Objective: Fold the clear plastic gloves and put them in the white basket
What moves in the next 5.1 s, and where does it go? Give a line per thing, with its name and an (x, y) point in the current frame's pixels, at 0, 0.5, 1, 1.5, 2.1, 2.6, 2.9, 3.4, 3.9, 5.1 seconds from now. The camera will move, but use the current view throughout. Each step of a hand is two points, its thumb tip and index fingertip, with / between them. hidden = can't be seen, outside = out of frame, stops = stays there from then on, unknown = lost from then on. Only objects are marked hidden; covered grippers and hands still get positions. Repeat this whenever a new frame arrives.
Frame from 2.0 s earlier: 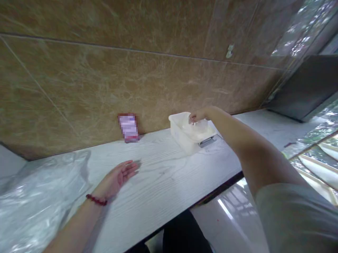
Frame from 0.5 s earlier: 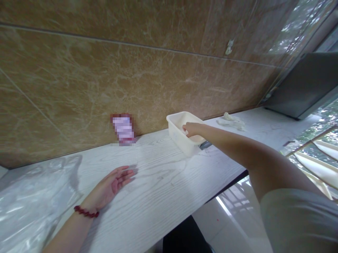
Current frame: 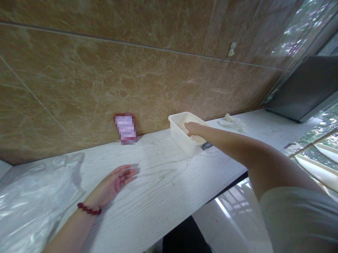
left hand: (126, 169)/(131, 167) (126, 171)/(131, 167) (126, 170)/(131, 167) (125, 170)/(130, 167) (126, 170)/(131, 167) (126, 170)/(130, 167) (125, 170)/(130, 167) (128, 175)/(131, 176) (37, 219)/(39, 209) unknown

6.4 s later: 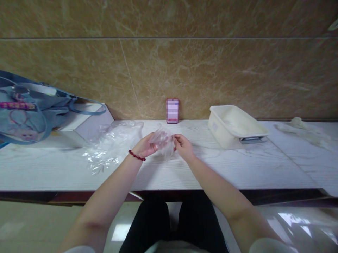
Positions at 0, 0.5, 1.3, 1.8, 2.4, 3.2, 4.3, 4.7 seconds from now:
clear plastic glove: (164, 143) (165, 144) (170, 142) (177, 123) (179, 147) (182, 155) (178, 157) (173, 155)
left hand: (159, 134)/(163, 133) (158, 137)/(160, 137) (160, 141)/(158, 142) (167, 115)/(164, 106) (166, 158)/(168, 158) (165, 170)/(168, 167) (178, 164)/(178, 153) (157, 148)/(154, 142)
right hand: (173, 139)/(172, 136) (174, 138)/(175, 135) (177, 133)/(179, 137) (189, 103)/(189, 102) (193, 161)/(188, 159) (194, 168)/(188, 165) (184, 161)/(183, 151) (184, 161)/(185, 150)

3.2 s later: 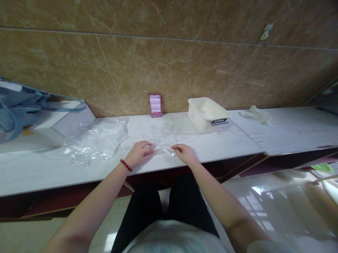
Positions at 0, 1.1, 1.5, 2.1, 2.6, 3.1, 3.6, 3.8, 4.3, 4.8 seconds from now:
clear plastic glove: (165, 141) (163, 143) (158, 143) (158, 143) (157, 142) (155, 143) (157, 146) stops
left hand: (152, 155)/(154, 152) (163, 149)/(163, 141) (143, 139)/(140, 134) (141, 136)/(141, 137) (143, 136)/(141, 129) (147, 139)/(141, 130) (151, 143)/(148, 132) (150, 143)/(149, 133) (150, 145)/(151, 143) (147, 139)/(149, 137)
right hand: (176, 150)/(172, 149) (167, 145)/(167, 138) (168, 146)/(169, 138) (169, 146)/(170, 139) (150, 152)/(152, 142) (155, 143)/(156, 136) (150, 134)/(152, 134) (153, 139)/(152, 135) (159, 141)/(156, 139) (160, 141)/(157, 140)

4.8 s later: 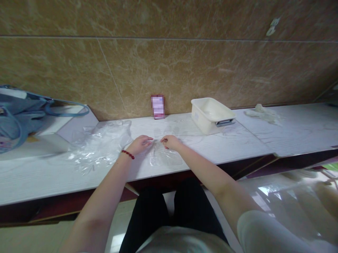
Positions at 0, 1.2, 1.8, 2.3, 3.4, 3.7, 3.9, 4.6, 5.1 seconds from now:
clear plastic glove: (162, 149) (161, 149) (162, 149) (163, 148) (163, 149) (164, 149) (164, 149) (164, 148) (170, 145)
left hand: (151, 143)/(153, 140) (154, 150)/(155, 143) (153, 156)/(153, 141) (154, 154)/(149, 156) (153, 146)/(154, 139) (156, 149)/(156, 142) (156, 150)/(156, 142) (152, 158)/(152, 142) (151, 150)/(149, 142)
right hand: (164, 144)/(161, 143) (164, 140)/(163, 137) (165, 140)/(164, 137) (165, 139)/(164, 137) (166, 139)/(165, 137) (166, 140)/(165, 137) (167, 139)/(166, 136) (169, 139)/(167, 136) (185, 130)/(185, 129)

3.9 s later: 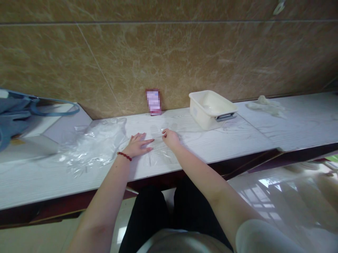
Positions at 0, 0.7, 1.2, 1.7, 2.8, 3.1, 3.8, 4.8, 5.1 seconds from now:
clear plastic glove: (161, 147) (161, 146) (167, 143) (169, 142) (178, 139) (178, 139) (180, 139) (172, 140) (170, 142)
left hand: (152, 149)/(152, 140) (148, 157)/(148, 140) (145, 149)/(144, 140) (166, 137)/(166, 134) (180, 135)/(176, 129) (179, 134)/(176, 129) (179, 136)/(177, 130) (168, 132)/(169, 130) (168, 136)/(167, 134)
right hand: (164, 137)/(163, 134) (166, 136)/(164, 133) (183, 126)/(183, 125) (181, 132)/(180, 132) (196, 124)/(188, 123) (196, 124)/(188, 122) (196, 126)/(191, 123) (177, 141)/(176, 136) (175, 140)/(176, 139)

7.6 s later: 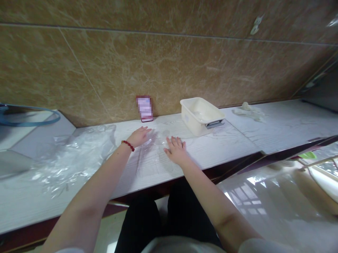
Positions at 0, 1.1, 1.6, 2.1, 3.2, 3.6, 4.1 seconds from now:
clear plastic glove: (156, 148) (155, 158) (155, 158) (156, 159) (161, 158) (160, 155) (160, 147)
left hand: (146, 136)/(152, 130) (139, 192)/(145, 186) (135, 186)/(139, 183) (141, 188)/(143, 179) (150, 188)/(153, 184) (147, 166)/(148, 164) (151, 149)/(150, 148)
right hand: (165, 149)/(168, 138) (174, 182)/(171, 176) (175, 174)/(173, 174) (178, 169)/(174, 169) (179, 173)/(176, 172) (174, 166)/(174, 156) (170, 143)/(170, 143)

